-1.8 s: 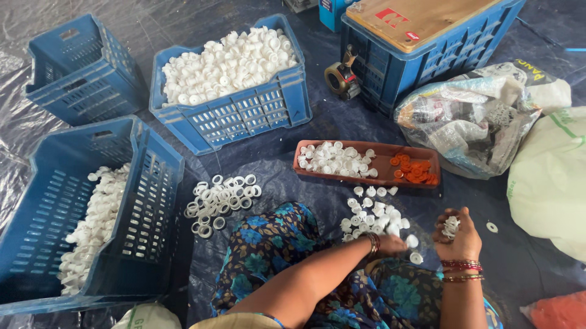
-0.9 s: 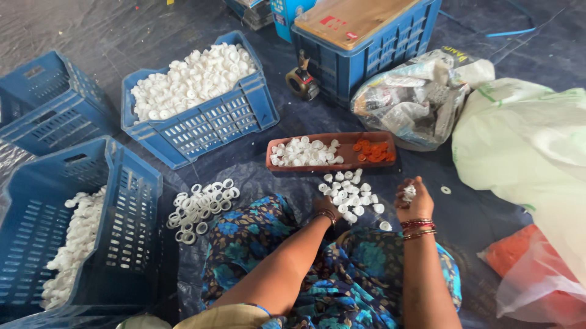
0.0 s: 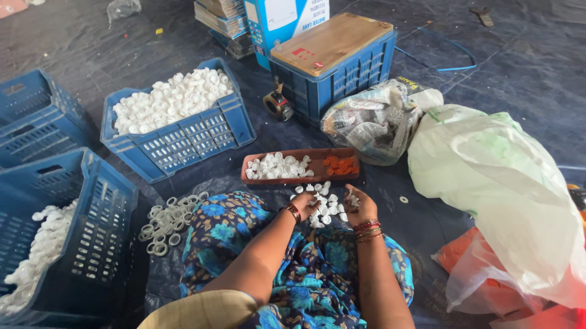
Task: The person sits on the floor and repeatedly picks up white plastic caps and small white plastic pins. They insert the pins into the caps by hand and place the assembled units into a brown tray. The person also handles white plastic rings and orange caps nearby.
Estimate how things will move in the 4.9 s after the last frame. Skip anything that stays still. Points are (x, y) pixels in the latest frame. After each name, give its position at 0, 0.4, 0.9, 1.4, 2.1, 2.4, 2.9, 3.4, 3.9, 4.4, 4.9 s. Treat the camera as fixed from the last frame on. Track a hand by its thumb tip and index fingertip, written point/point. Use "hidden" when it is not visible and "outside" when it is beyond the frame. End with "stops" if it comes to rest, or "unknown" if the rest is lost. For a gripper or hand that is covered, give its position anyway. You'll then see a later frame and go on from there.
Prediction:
bunch of small white plastic pins: (353, 199) (366, 205) (370, 204) (358, 205) (339, 209) (339, 210) (340, 206) (332, 211) (338, 214) stops
white plastic cap: hidden (310, 201) (305, 196) (308, 194) (323, 197) (324, 195) (325, 201) (285, 196) hidden hidden hidden
white plastic cap: hidden hidden hidden hidden hidden hidden hidden hidden (315, 200) (328, 202) (330, 203)
left hand: (318, 194)/(319, 190) (316, 203)/(317, 197) (313, 197)/(311, 193) (315, 196)/(315, 190) (326, 200)/(325, 190) (325, 200)/(324, 190) (324, 204)/(326, 198) (288, 194)/(288, 194) (318, 198)/(321, 198) (325, 201)/(331, 201) (325, 199)/(332, 200)
right hand: (354, 189)/(349, 186) (364, 190)/(364, 191) (366, 189)/(365, 186) (354, 190)/(351, 190) (331, 199)/(330, 197) (332, 200)/(331, 200) (331, 203)/(333, 202) (331, 202)/(327, 200) (338, 205)/(335, 204) (340, 199)/(335, 201) (337, 204)/(333, 202)

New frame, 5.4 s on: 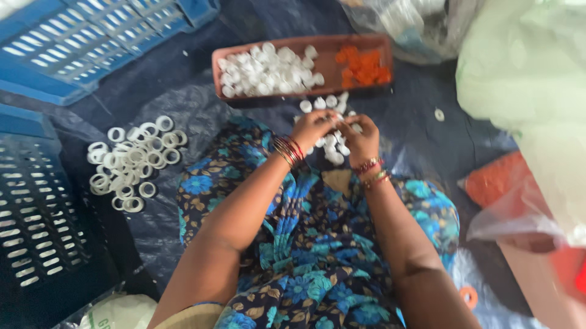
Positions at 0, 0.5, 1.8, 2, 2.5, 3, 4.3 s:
bunch of small white plastic pins: (355, 129) (349, 128) (346, 134) (347, 136) (348, 139) (360, 134) (350, 138)
white plastic cap: hidden hidden (318, 103) (323, 108) (334, 119) (338, 123) hidden
left hand: (338, 119)/(340, 116) (264, 64)/(247, 62) (315, 104)/(321, 104) (323, 102)/(329, 102) (330, 116)/(341, 111) (339, 128)/(345, 117) (325, 115)/(327, 108)
right hand: (342, 124)/(347, 122) (352, 115)/(344, 110) (345, 116)/(341, 112) (347, 117)/(344, 112) (345, 125)/(342, 123) (343, 127)/(350, 127) (352, 122)/(344, 121)

